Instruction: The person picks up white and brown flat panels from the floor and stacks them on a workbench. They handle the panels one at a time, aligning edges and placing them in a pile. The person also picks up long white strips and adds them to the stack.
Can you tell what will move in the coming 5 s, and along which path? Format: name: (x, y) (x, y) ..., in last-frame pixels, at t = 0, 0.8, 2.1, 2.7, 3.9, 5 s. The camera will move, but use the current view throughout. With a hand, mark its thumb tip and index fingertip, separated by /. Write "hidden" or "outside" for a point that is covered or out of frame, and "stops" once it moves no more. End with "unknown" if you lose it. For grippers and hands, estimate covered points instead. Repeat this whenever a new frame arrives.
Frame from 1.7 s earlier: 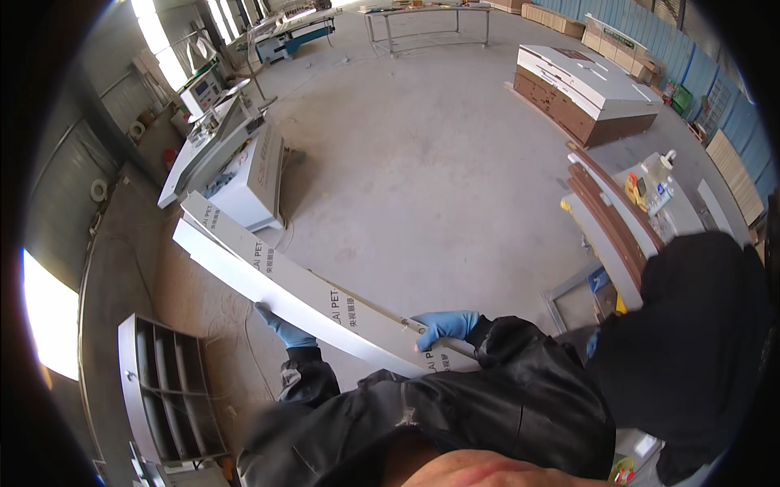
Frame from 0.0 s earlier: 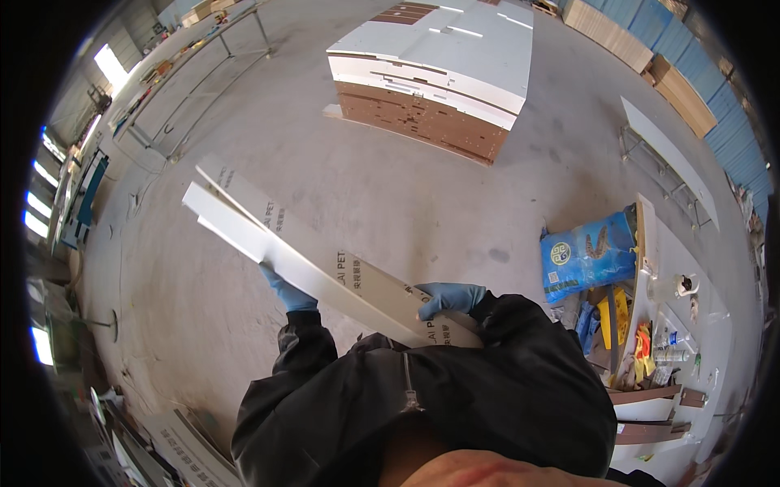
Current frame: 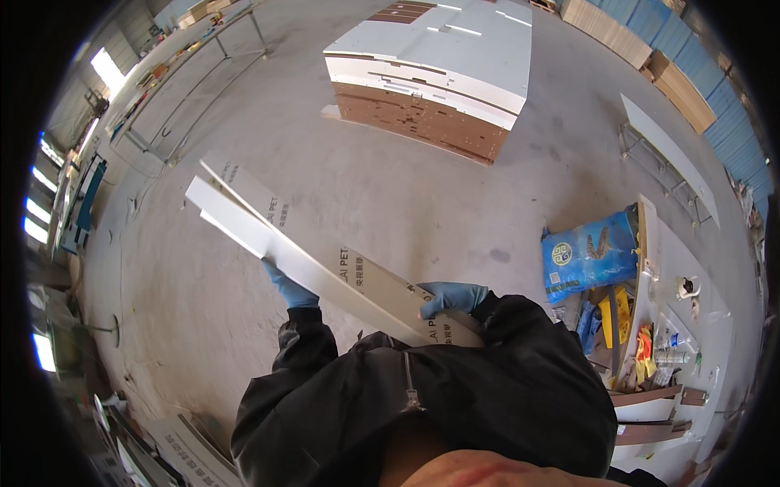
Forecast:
long white strip with PET film: (335, 262) (356, 60) (402, 24) (404, 30) (448, 33) (436, 39)
long white strip with labels: (299, 268) (335, 92) (380, 35) (388, 41) (388, 48) (384, 48)
white strip with black print: hidden hidden outside (402, 5) (415, 14) (415, 14)
left hand: (262, 262)/(278, 240) (310, 73)/(323, 73) (373, 21)/(381, 25) (385, 30)/(377, 35) (376, 42)/(370, 45) (376, 42)/(371, 45)
right hand: (419, 318)/(401, 305) (395, 89)/(387, 88) (397, 38)/(397, 43) (399, 46)/(402, 51) (438, 54)/(444, 51) (425, 58)/(434, 52)

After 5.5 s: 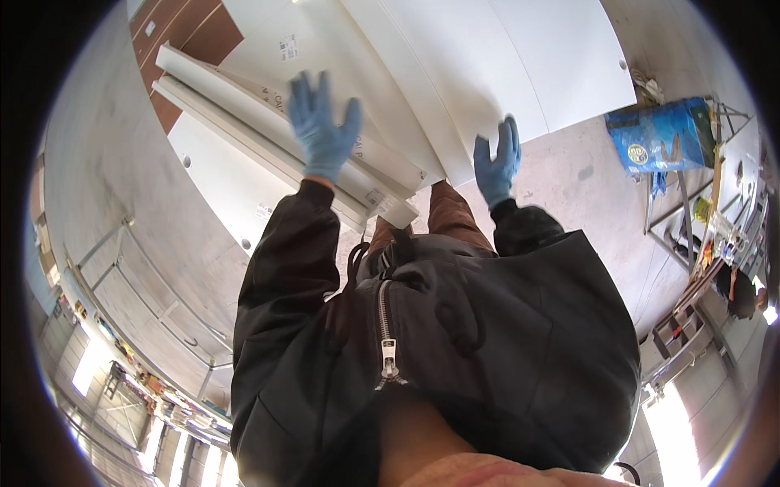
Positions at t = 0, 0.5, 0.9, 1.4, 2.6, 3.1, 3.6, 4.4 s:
long white strip with PET film: (408, 79) (409, 92) (409, 88) (410, 87) (392, 42) stops
long white strip with labels: (274, 124) (274, 124) (274, 124) (274, 124) (264, 124) (249, 114) (276, 44) outside
white strip with drilled holes: (253, 149) (253, 149) (253, 149) (253, 149) (254, 143) (233, 141) (232, 134) (232, 134)
white strip with red and black print: hidden hidden hidden hidden (264, 134) (239, 130) stops
left hand: (355, 103)/(323, 75) (428, 105)/(416, 64) unknown
right hand: (478, 137)/(498, 125) (452, 168)/(443, 178) (450, 164)/(441, 174) (450, 162)/(443, 174) (372, 198)/(371, 154) (369, 191)/(371, 148) (410, 160)/(418, 120) (461, 103)/(475, 75)

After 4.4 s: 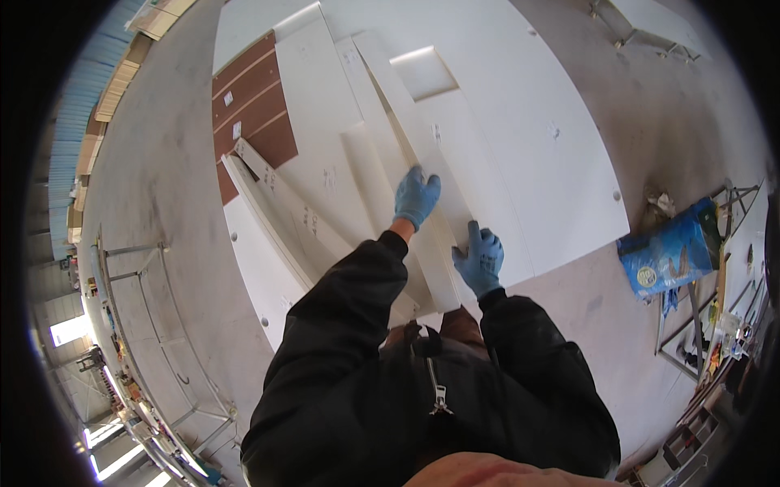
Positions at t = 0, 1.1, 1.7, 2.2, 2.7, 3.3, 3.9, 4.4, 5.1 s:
long white strip with labels: (418, 149) (444, 209) (443, 218) (444, 215) (423, 198) stops
white strip with drilled holes: (273, 234) (273, 234) (273, 234) (273, 234) (273, 234) (288, 246) (295, 248) (288, 251) (438, 172)
white strip with red and black print: (282, 231) (282, 231) (282, 231) (282, 231) (282, 231) (299, 241) (295, 240) (322, 228) (543, 151)
left hand: (435, 177)/(424, 173) (449, 212)/(445, 176) (446, 220)/(442, 183) (447, 221)/(442, 184) (436, 213)/(423, 178) (297, 245)/(299, 252) (293, 248)/(299, 251) (276, 245)/(281, 244) (441, 174)/(441, 178)
right hand: (458, 248)/(471, 224) (472, 293)/(463, 303) (462, 299)/(455, 314) (463, 295)/(453, 302) (457, 305)/(465, 315) (347, 327)/(358, 309) (353, 304)/(365, 301) (396, 303)/(400, 300) (561, 245)/(570, 252)

